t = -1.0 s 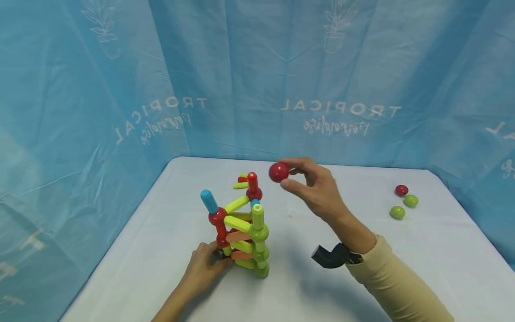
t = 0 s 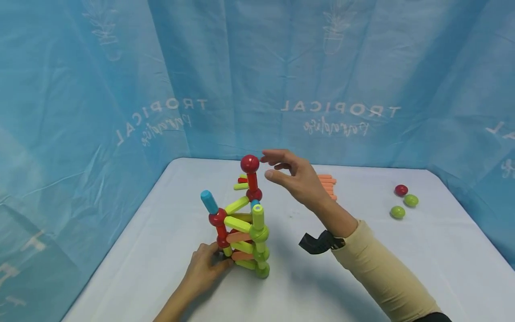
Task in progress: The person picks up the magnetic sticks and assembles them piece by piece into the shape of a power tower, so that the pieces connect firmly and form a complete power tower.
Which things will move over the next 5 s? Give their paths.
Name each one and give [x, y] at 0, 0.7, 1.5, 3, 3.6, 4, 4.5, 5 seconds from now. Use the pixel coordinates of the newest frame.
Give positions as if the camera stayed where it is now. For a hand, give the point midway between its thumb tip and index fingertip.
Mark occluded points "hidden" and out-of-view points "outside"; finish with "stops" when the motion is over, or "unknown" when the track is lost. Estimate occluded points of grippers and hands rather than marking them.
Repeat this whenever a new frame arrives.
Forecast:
magnetic stick tower: [242, 233] [242, 233] [252, 230] [262, 232] stops
green magnetic ball: [398, 213] [397, 212] [355, 189] [235, 189] stops
green magnetic ball: [411, 201] [411, 201] [411, 201] [411, 201] [411, 201] [412, 200] [326, 176] [281, 194]
left hand: [228, 253] [229, 251] [236, 252] [242, 255] stops
right hand: [265, 164] [392, 205] [349, 187] [262, 178] [406, 187] [404, 198] [319, 178] [278, 195]

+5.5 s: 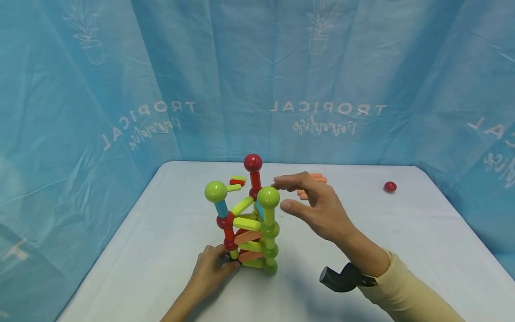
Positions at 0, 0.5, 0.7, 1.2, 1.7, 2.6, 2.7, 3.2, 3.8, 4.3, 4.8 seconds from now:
magnetic stick tower: [249, 232] [249, 232] [249, 232] [249, 232] [249, 232] [249, 232] [249, 232] [255, 233] [274, 230] stops
red magnetic ball: [253, 163] [253, 163] [253, 163] [253, 163] [253, 163] [253, 163] [253, 163] [253, 167] [261, 171] [262, 171] [253, 175]
green magnetic ball: [216, 191] [216, 191] [216, 191] [216, 191] [216, 191] [216, 191] [216, 191] [222, 194] [253, 208] [251, 208] [255, 213]
green magnetic ball: [268, 198] [268, 198] [268, 198] [268, 198] [268, 198] [268, 198] [268, 198] [276, 199] [304, 191] [303, 192] [300, 187]
long orange magnetic stick: [312, 197] [312, 197] [309, 197] [313, 200] [296, 196] [262, 186] [261, 187] [263, 196] [280, 197] [280, 196] [276, 196]
long orange magnetic stick: [309, 191] [309, 191] [309, 191] [309, 191] [309, 191] [309, 191] [309, 191] [309, 191] [316, 194] [324, 206] [305, 231]
left hand: [233, 256] [231, 257] [231, 257] [228, 259] [234, 252] [234, 253] [234, 253] [236, 260] [247, 257] [260, 236] [254, 239]
right hand: [274, 191] [305, 188] [305, 192] [310, 199] [290, 195] [258, 194] [258, 195] [298, 184] [313, 196] [317, 208] [296, 228]

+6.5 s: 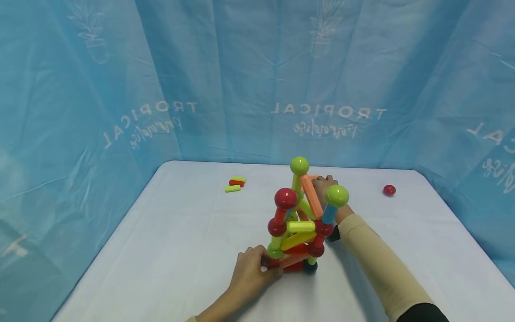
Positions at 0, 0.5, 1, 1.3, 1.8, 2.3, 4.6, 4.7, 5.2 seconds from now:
magnetic stick tower: [299, 229] [302, 229] [302, 231] [281, 234] [274, 234] [230, 235] [230, 235] [230, 235] [237, 229]
red magnetic ball: [286, 199] [294, 202] [298, 212] [297, 218] [298, 216] [245, 224] [245, 224] [245, 224] [242, 216]
green magnetic ball: [337, 196] [343, 193] [339, 191] [309, 178] [294, 174] [236, 166] stops
green magnetic ball: [299, 166] [302, 166] [290, 172] [258, 186] [251, 191] [201, 198] [201, 198] [201, 198] [209, 184]
long orange magnetic stick: [289, 208] [305, 213] [287, 215] [275, 216] [272, 219] [222, 225] [222, 225] [222, 225] [224, 214]
long orange magnetic stick: [311, 196] [316, 196] [309, 198] [282, 198] [275, 201] [228, 203] [228, 203] [228, 203] [233, 193]
long orange magnetic stick: hidden hidden hidden [330, 214] [297, 196] [295, 199] [249, 202] [249, 202] [253, 196]
short lime magnetic stick: [233, 189] [233, 189] [233, 189] [233, 189] [233, 189] [233, 189] [239, 171] [249, 154] [232, 163]
left hand: [271, 265] [272, 227] [276, 238] [256, 250] [249, 258] [250, 258] [215, 262] [218, 257] [221, 250]

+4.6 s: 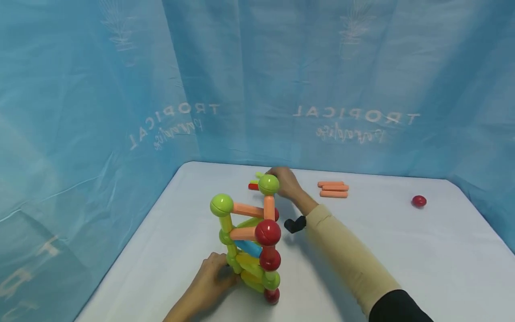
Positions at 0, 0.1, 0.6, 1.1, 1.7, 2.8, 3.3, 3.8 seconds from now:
magnetic stick tower: [251, 243] [251, 243] [258, 235] [259, 236] [259, 236] [241, 238] [252, 241] [274, 243]
red magnetic ball: [268, 233] [268, 233] [267, 223] [268, 223] [268, 223] [257, 223] [277, 219] [303, 197]
green magnetic ball: [269, 185] [269, 185] [269, 185] [269, 185] [269, 185] [254, 182] [233, 184] [244, 194]
green magnetic ball: [221, 206] [221, 206] [234, 190] [233, 191] [233, 191] [210, 202] [217, 227] [272, 238]
long orange magnetic stick: [244, 233] [244, 233] [248, 221] [249, 221] [249, 221] [234, 228] [249, 238] [290, 230]
long orange magnetic stick: [249, 210] [249, 210] [257, 200] [258, 201] [258, 201] [236, 206] [237, 218] [255, 228]
long orange magnetic stick: [269, 208] [269, 208] [277, 203] [280, 207] [280, 207] [258, 201] [255, 206] [274, 209]
short lime magnetic stick: [260, 175] [272, 159] [261, 171] [259, 183] [258, 184] [235, 189] [233, 203] [260, 212]
short red magnetic stick: [253, 187] [253, 187] [253, 187] [253, 187] hidden hidden hidden [272, 179]
left hand: [236, 269] [239, 263] [242, 256] [242, 257] [241, 258] [227, 267] [238, 279] [262, 297]
right hand: [261, 178] [267, 164] [260, 174] [257, 184] [257, 184] [258, 169] unknown

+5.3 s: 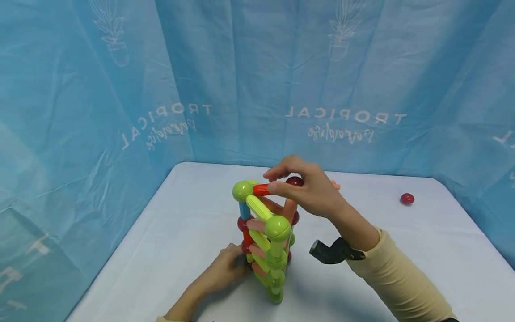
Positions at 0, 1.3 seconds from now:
magnetic stick tower: [268, 241] [255, 229]
red magnetic ball: [295, 182] [233, 173]
green magnetic ball: [243, 191] [237, 214]
green magnetic ball: [278, 228] [277, 183]
long orange magnetic stick: [289, 211] [250, 187]
long orange magnetic stick: [257, 225] [261, 213]
short red magnetic stick: [266, 190] [235, 193]
left hand: [247, 259] [242, 277]
right hand: [262, 182] [263, 163]

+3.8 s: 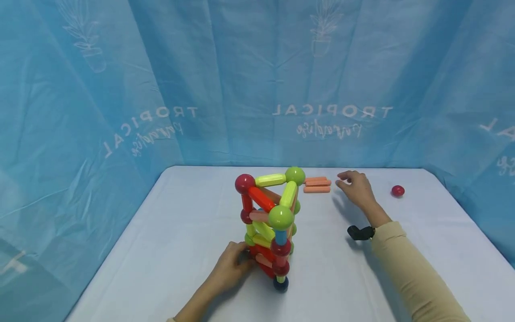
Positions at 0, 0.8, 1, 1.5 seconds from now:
magnetic stick tower: [270, 233] [281, 235] stops
red magnetic ball: [245, 184] [257, 186] stops
green magnetic ball: [281, 217] [290, 226] stops
green magnetic ball: [295, 176] [309, 183] stops
long orange magnetic stick: [271, 195] [282, 199] stops
long orange magnetic stick: [294, 204] [301, 209] [303, 210] [308, 213]
long orange magnetic stick: [259, 216] [269, 220] stops
long orange magnetic stick: [317, 190] [319, 176] [320, 172] [322, 160]
short lime magnetic stick: [288, 195] [300, 203] stops
short red magnetic stick: [262, 199] [272, 204] stops
short lime magnetic stick: [270, 180] [283, 185] stops
left hand: [249, 253] [257, 254] [257, 254] [261, 252]
right hand: [331, 179] [311, 188] [310, 190] [313, 163]

